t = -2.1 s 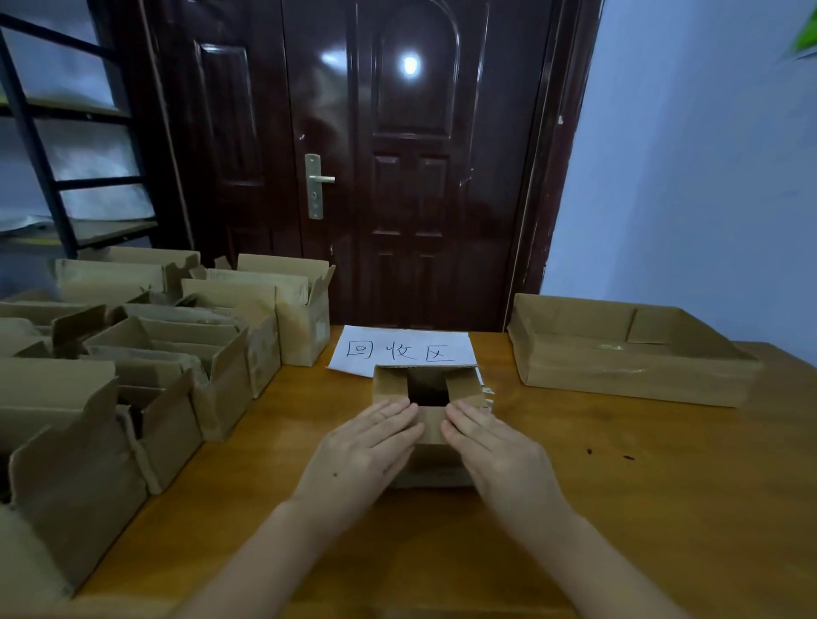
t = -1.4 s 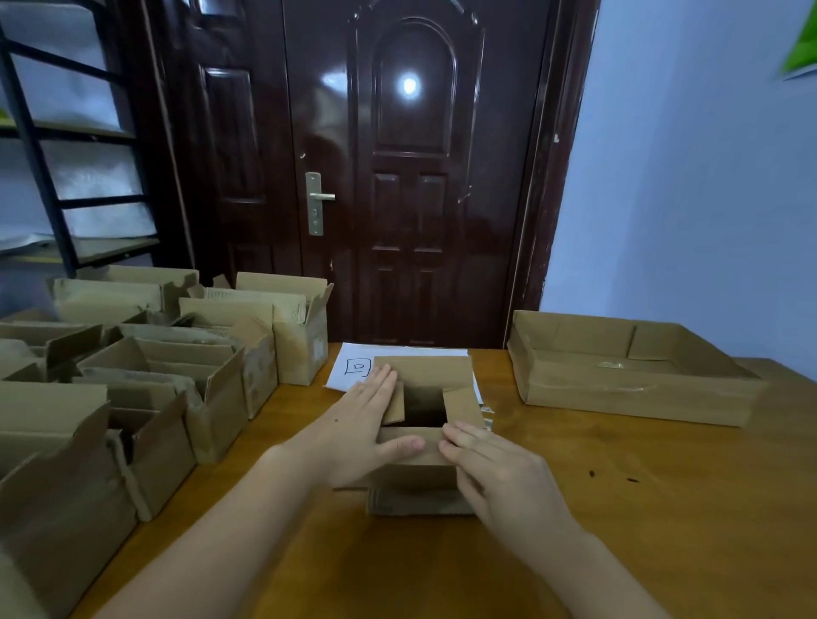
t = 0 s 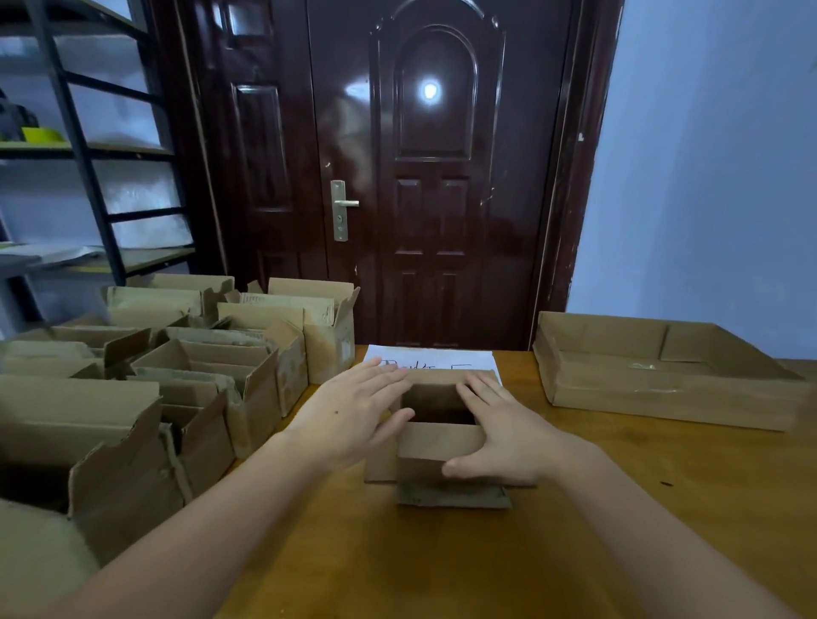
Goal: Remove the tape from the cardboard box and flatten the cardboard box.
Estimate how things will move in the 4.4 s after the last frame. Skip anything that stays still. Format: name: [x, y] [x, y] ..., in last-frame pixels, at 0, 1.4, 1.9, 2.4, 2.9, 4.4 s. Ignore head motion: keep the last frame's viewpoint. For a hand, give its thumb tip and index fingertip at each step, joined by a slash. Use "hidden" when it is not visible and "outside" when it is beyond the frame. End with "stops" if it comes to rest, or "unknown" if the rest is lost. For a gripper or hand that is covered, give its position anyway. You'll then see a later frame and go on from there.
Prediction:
small plain cardboard box: [442, 440] [450, 439] [456, 441] [458, 437] [456, 436] [513, 434]
left hand: [412, 409]/[413, 376] [460, 427]/[433, 371] [461, 427]/[433, 372] [460, 433]/[429, 362] [478, 443]/[445, 366] [488, 403]/[467, 366]
right hand: [441, 464]/[457, 376] [451, 461]/[460, 421] [490, 441]/[498, 394] [496, 427]/[517, 383] [497, 382]/[514, 360] [565, 386]/[564, 357]

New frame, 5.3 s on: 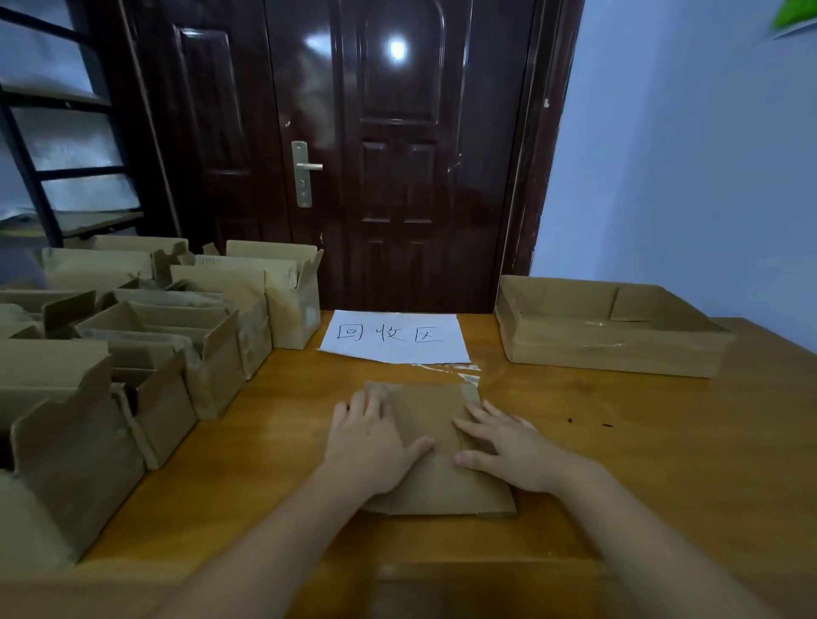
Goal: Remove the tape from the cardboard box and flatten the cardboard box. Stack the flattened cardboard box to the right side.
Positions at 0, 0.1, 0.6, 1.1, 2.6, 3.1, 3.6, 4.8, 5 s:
small plain cardboard box: [434, 449] [435, 446] [408, 436] [393, 438] [625, 409] [639, 403] [651, 412] stops
cardboard box with yellow fragile sticker: [57, 453] [57, 453] [57, 453] [57, 453] [57, 453] [57, 453] [57, 453] outside outside
left hand: [431, 433]/[385, 399] [436, 433]/[397, 414] [397, 451]/[372, 397] [382, 486]/[374, 399] [625, 438]/[579, 387] [529, 411]/[502, 370] [352, 388]/[327, 342] outside [24, 460]/[17, 386]
right hand: [454, 454]/[451, 414] [452, 453]/[452, 413] [439, 446]/[482, 453] [397, 456]/[407, 394] [639, 415]/[648, 392] [601, 386]/[610, 350] [364, 373]/[360, 327] [59, 432]/[32, 434] [122, 431]/[84, 431]

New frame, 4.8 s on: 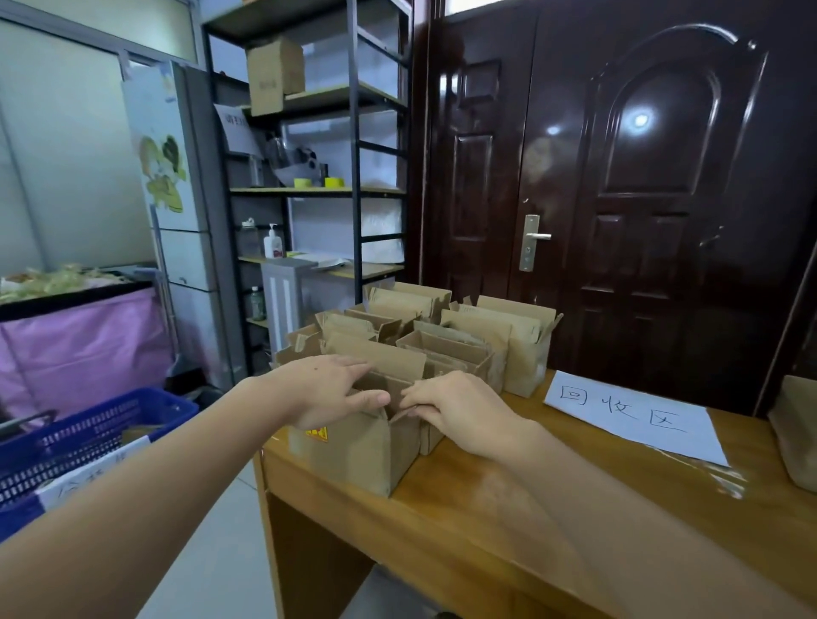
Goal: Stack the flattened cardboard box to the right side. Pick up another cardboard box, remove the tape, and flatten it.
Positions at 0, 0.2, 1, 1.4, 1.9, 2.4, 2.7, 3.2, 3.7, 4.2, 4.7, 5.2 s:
cardboard box with yellow fragile sticker: [357, 421] [356, 426] [515, 462] [632, 480] [675, 466] [676, 473] [679, 470] [677, 463] [671, 461] [666, 425] [686, 420] [703, 420]
left hand: [390, 396]/[368, 360] [410, 414]/[386, 371] [614, 436]/[593, 431] [657, 467]/[624, 420] [680, 477]/[626, 392] [674, 458]/[624, 391] [674, 455]/[622, 383] [628, 481]/[558, 396] [613, 492]/[597, 436] [604, 467]/[578, 383] [640, 419]/[602, 364] [651, 421]/[605, 327]
right hand: [413, 404]/[397, 402] [442, 416]/[421, 409] [652, 463]/[625, 453] [809, 499]/[769, 484] [774, 466]/[771, 442] [732, 465]/[742, 416] [735, 462]/[756, 422] [789, 525]/outside [729, 551]/[747, 504] [718, 494]/[755, 441] [754, 462]/[811, 403] [778, 427]/[815, 375]

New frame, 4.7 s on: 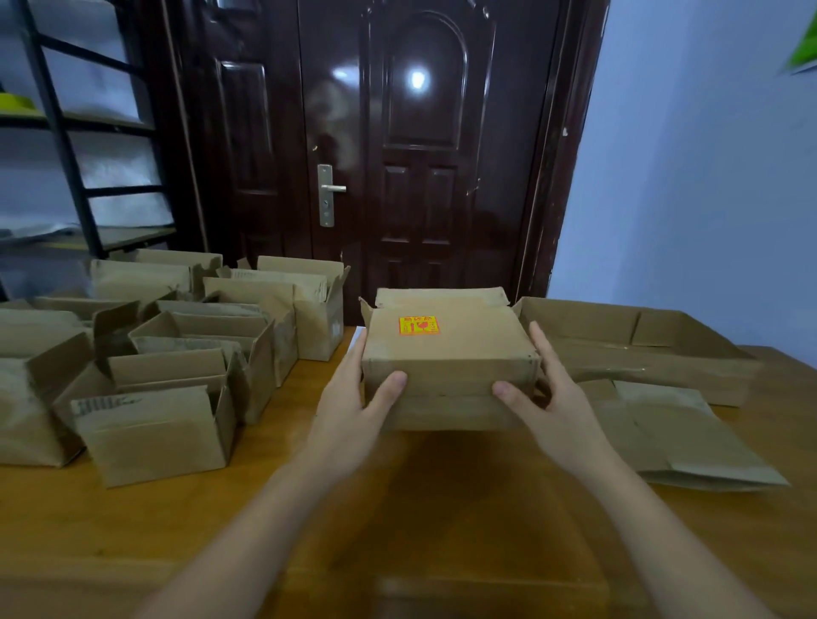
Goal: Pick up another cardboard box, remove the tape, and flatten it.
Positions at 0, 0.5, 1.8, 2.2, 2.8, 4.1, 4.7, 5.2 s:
cardboard box with yellow fragile sticker: [447, 360] [458, 357] [419, 442] [431, 439] [448, 432] stops
clear packing tape strip: hidden [458, 315] [419, 380] [435, 383] [446, 376] [449, 371] stops
left hand: [407, 371]/[371, 318] [416, 371]/[365, 277] [398, 432]/[404, 400] [434, 441]/[425, 394] [455, 473]/[450, 398] [467, 465]/[449, 403] [466, 474]/[446, 402] [458, 460]/[450, 397]
right hand: [498, 385]/[531, 321] [509, 351]/[532, 297] [479, 370]/[489, 340] [441, 468]/[433, 399] [471, 478]/[463, 393] [472, 465]/[467, 394] [465, 463]/[464, 400] [471, 448]/[462, 446]

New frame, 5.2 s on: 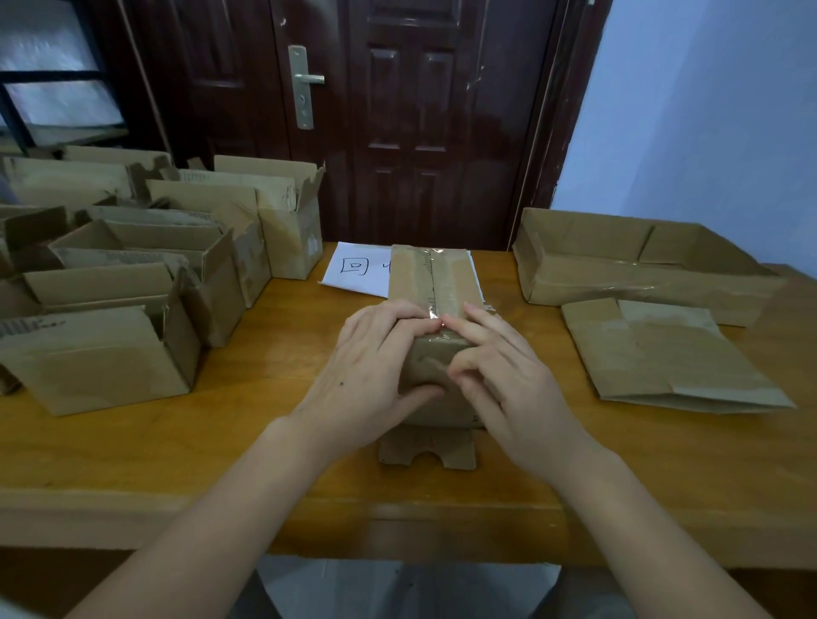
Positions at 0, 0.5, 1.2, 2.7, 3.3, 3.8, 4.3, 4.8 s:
cardboard box with yellow fragile sticker: [431, 351] [433, 353] [431, 352] [439, 349] [452, 361] stops
clear packing tape strip: [434, 287] [432, 292] [432, 292] [437, 293] [439, 298] [466, 269] [428, 297] [431, 298]
left hand: [443, 386]/[435, 318] [434, 397]/[427, 368] [436, 372]/[432, 355] [455, 368]/[427, 318] [482, 369]/[405, 275] [459, 369]/[400, 265] [453, 369]/[415, 274] [449, 367]/[414, 272]
right hand: [457, 374]/[447, 372] [444, 394]/[437, 391] [456, 370]/[439, 369] [448, 331]/[437, 326] [430, 306]/[427, 310] [406, 309]/[391, 315] [434, 288]/[430, 274] [410, 312]/[417, 272]

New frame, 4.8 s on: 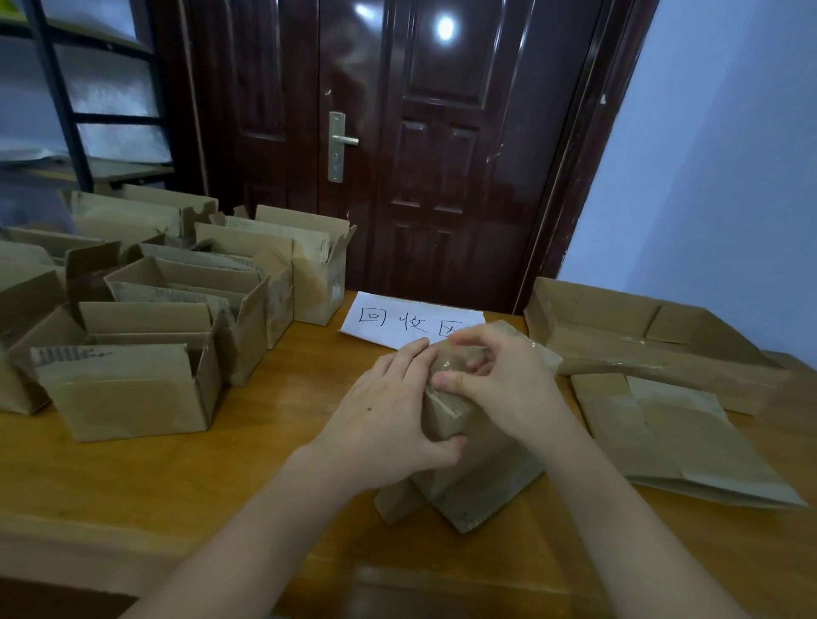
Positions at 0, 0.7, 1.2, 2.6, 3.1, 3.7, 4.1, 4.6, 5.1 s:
cardboard box with yellow fragile sticker: [470, 428] [471, 430] [462, 426] [464, 427] [468, 425] [468, 421] [467, 422] [461, 421] [456, 411]
clear packing tape strip: [453, 364] [457, 364] [467, 353] [456, 359] [471, 358] [490, 357] [491, 352] [510, 345] [503, 350]
left hand: [467, 433]/[439, 336] [469, 429]/[443, 344] [458, 415]/[434, 338] [467, 400]/[436, 331] [483, 403]/[447, 326] [481, 407]/[445, 326] [481, 407]/[443, 326] [475, 409]/[439, 327] [513, 396]/[483, 322]
right hand: [433, 375]/[442, 337] [444, 358]/[431, 359] [472, 340]/[470, 346] [444, 352]/[450, 350] [464, 345]/[452, 351] [499, 342]/[501, 350] [486, 347]/[499, 310] [513, 337]/[510, 334] [508, 348]/[507, 345]

